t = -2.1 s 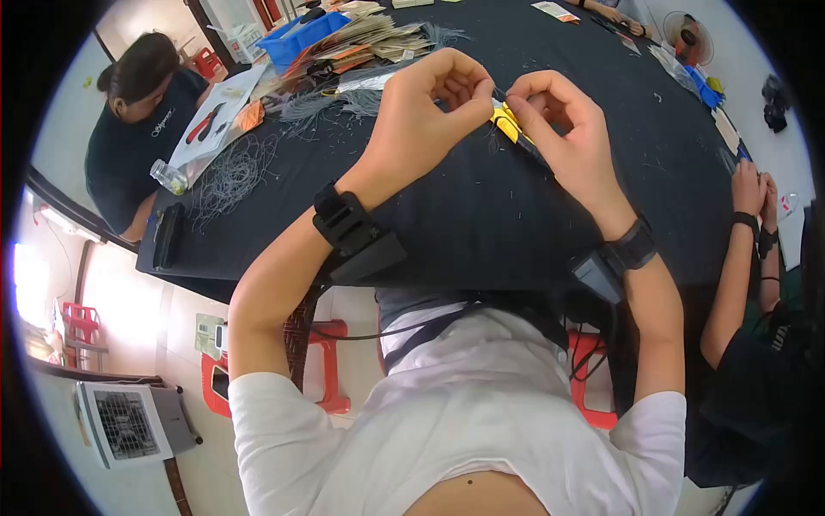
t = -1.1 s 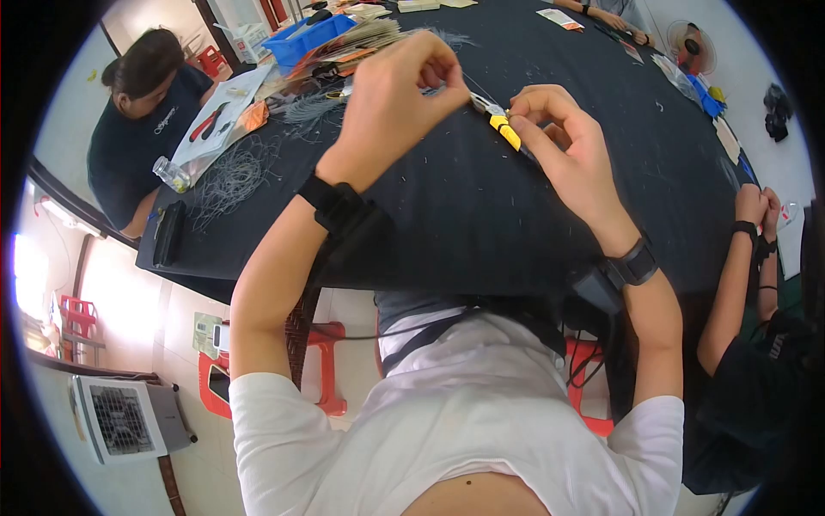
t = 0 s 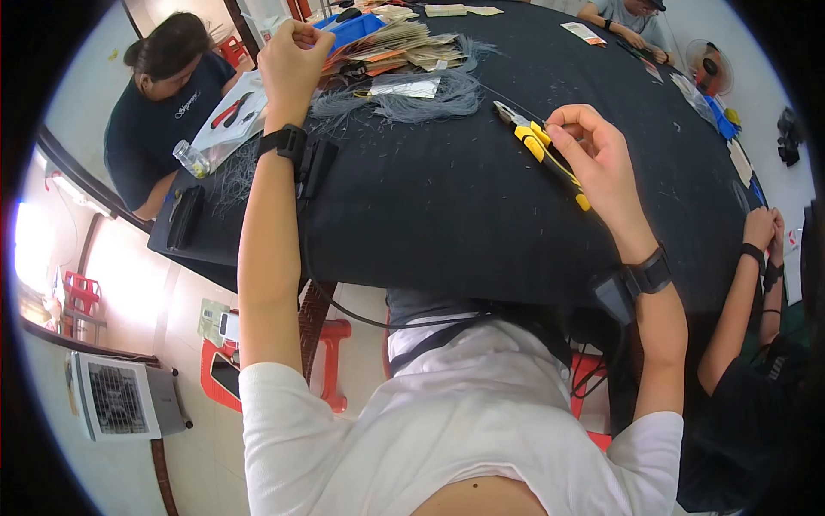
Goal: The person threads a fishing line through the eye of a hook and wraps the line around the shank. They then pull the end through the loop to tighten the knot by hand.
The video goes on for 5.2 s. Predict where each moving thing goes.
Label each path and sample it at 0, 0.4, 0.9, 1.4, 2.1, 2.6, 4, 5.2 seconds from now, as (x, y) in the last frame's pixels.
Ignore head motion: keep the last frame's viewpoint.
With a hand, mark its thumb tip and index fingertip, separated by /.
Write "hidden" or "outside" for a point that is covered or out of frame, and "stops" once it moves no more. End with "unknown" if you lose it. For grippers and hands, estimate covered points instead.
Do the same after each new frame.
thin gray fishing line: (474, 83) (490, 137) (533, 202) (554, 192) (553, 195) (556, 195) hidden hidden
left hand: (330, 32)/(315, 32) (438, 29)/(442, 34) (527, 111)/(537, 96) (524, 118)/(545, 109) (538, 125)/(559, 107) (540, 126)/(562, 111) (497, 116)/(505, 119) (389, 8)/(419, 9)
right hand: (552, 129)/(549, 126) (543, 148)/(541, 142) (586, 121)/(562, 126) (560, 130)/(562, 118) (565, 138)/(570, 123) (566, 140)/(570, 125) (631, 43)/(627, 42) (524, 12)/(518, 22)

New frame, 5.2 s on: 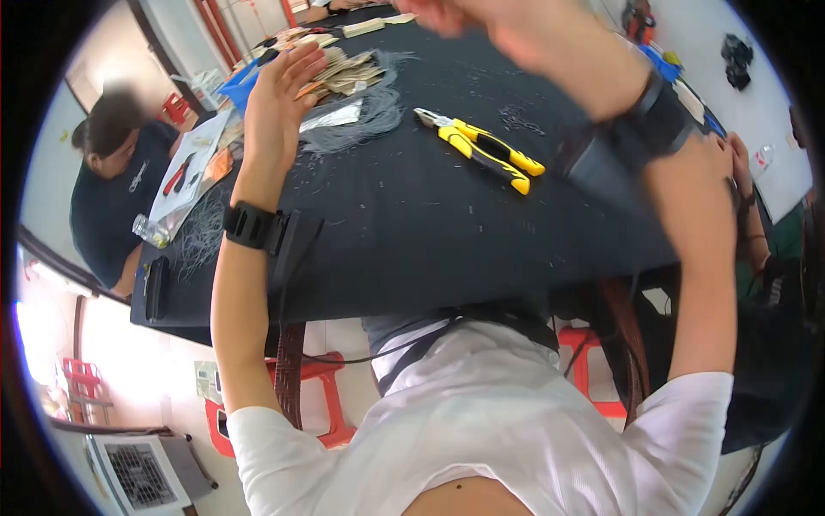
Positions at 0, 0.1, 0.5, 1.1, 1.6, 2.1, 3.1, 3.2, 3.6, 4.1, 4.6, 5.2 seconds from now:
yellow and black pliers: (476, 144) (476, 144) (476, 144) (457, 135) (408, 108) stops
left hand: (281, 53)/(312, 43) (297, 59)/(330, 58) (418, 117)/(428, 124) (382, 105)/(386, 110) (421, 137)/(427, 144) (428, 155)/(431, 159) (425, 142)/(430, 146) (423, 138)/(428, 143) (420, 132)/(427, 137) (424, 137)/(434, 141) (424, 136)/(433, 141) (416, 130)/(426, 134)
right hand: (377, 24)/(380, 34) (401, 68)/(402, 77) (425, 123)/(424, 128) (471, 159)/(489, 133) (528, 113)/(527, 109) (534, 128)/(535, 123) (506, 108)/(501, 104) (493, 100)/(486, 95) (438, 131)/(430, 124) (442, 126)/(435, 122) (445, 120)/(438, 116) (439, 133)/(434, 126)

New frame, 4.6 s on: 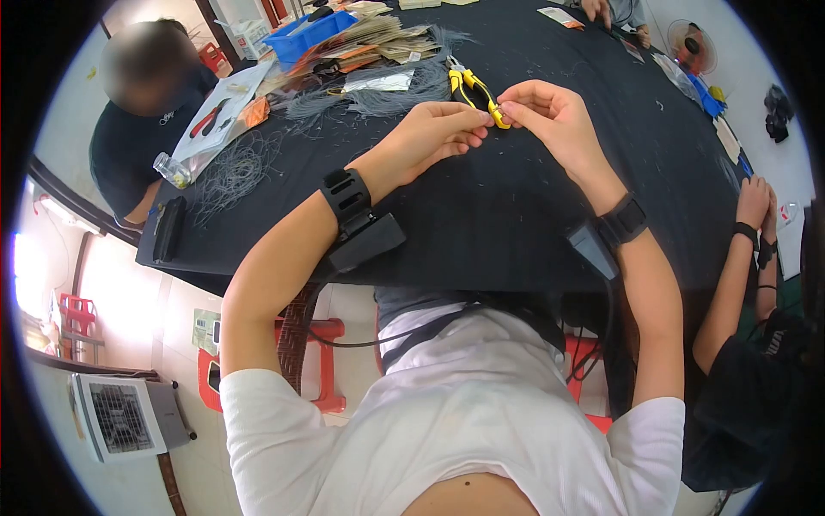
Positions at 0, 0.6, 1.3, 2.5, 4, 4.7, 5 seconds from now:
thin gray fishing line: hidden hidden (496, 125) (495, 105) (502, 110) (500, 111) (494, 111)
left hand: (484, 117)/(490, 124) (476, 109)/(483, 116) (481, 114)/(486, 119) (485, 109)/(491, 104) (492, 112)/(495, 107) (492, 110)/(490, 111) (486, 110)/(483, 108)

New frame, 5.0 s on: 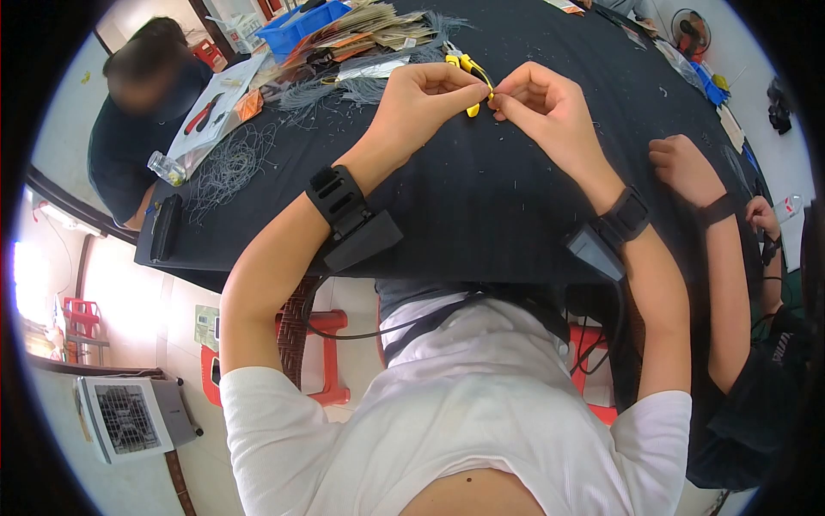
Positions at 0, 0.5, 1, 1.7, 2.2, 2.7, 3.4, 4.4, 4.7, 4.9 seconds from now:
thin gray fishing line: (492, 94) (491, 96) (493, 94) (493, 93) (511, 118) (517, 78) (535, 69) (510, 126) stops
small dark fishing hook: (491, 92) (490, 92) (491, 91) (490, 89) (510, 104) (502, 96) (486, 100) (494, 71) stops
left hand: (483, 93)/(481, 91) (479, 91)/(481, 89) (480, 90)/(481, 86) (481, 88)/(480, 86) (499, 96)/(502, 100) (496, 95)/(497, 99) (481, 96)/(482, 103) (478, 77)/(484, 66) stops
right hand: (498, 100)/(500, 96) (497, 103)/(496, 95) (500, 101)/(500, 97) (502, 101)/(502, 96) (480, 129)/(455, 121) (563, 58)/(544, 47) (611, 47)/(605, 40) (520, 78)/(517, 71) (515, 80)/(512, 75) (515, 79)/(511, 76)

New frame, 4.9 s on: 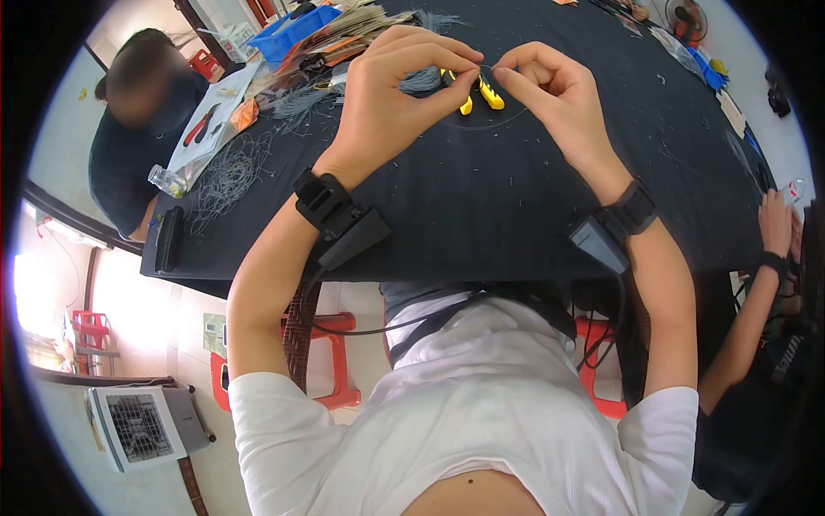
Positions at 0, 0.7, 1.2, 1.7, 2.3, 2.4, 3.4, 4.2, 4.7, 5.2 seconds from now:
thin gray fishing line: (495, 125) (494, 125) (483, 137) (459, 152) (479, 131) (483, 117) (485, 77) (465, 159) (470, 83) (497, 83)
left hand: (460, 76)/(469, 68) (460, 76)/(466, 65) (462, 70)/(466, 58) (462, 72)/(460, 66) (459, 62)/(461, 55) (459, 62)/(462, 53) (466, 69)/(469, 55) (468, 65)/(475, 56) (463, 60)/(461, 56) (480, 82)/(478, 75)
right hand: (502, 74)/(498, 70) (501, 76)/(499, 74) (496, 81)/(490, 78) (478, 100)/(476, 104) (481, 100)/(489, 97) (485, 97)/(493, 88) (500, 81)/(501, 67) (482, 94)/(489, 101) (476, 94)/(486, 93) (513, 56)/(514, 51)

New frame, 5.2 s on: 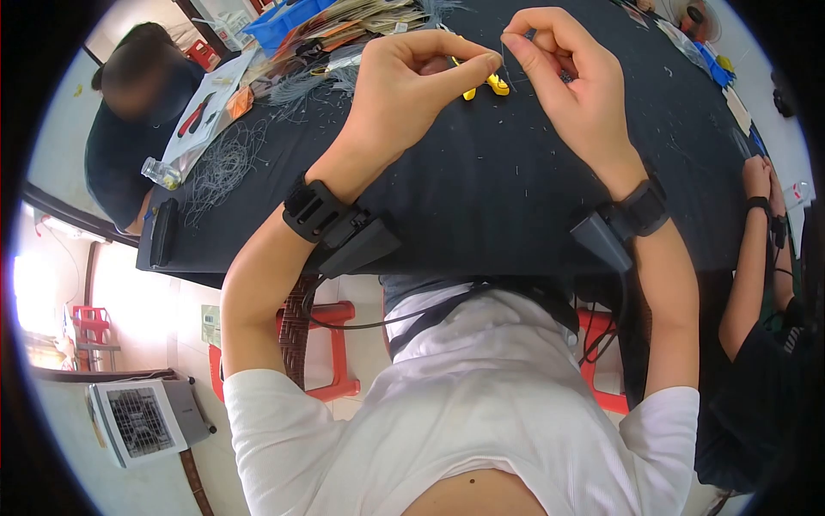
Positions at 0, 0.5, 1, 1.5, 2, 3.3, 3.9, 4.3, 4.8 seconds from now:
thin gray fishing line: (505, 67) (482, 125) (478, 73) (458, 86) (446, 88) (493, 96) (480, 92) (511, 79) (462, 99)
small dark fishing hook: (501, 62) (492, 56) (486, 57) (481, 58) (480, 56) (495, 55) (486, 52) (505, 68) (481, 55)
left hand: (486, 65)/(485, 59) (477, 52)/(480, 45) (468, 57)/(470, 52) (463, 52)/(468, 49) (462, 49)/(471, 52) (473, 47)/(481, 45) (475, 53)/(473, 52) (489, 70)/(491, 64) (468, 49)/(468, 47)
right hand: (523, 39)/(524, 34) (492, 74)/(494, 80) (486, 73)/(496, 72) (482, 97)/(489, 88) (474, 93)/(475, 77) (493, 71)/(494, 63) (494, 75)/(497, 58) (519, 47)/(515, 36) (479, 99)/(484, 90)

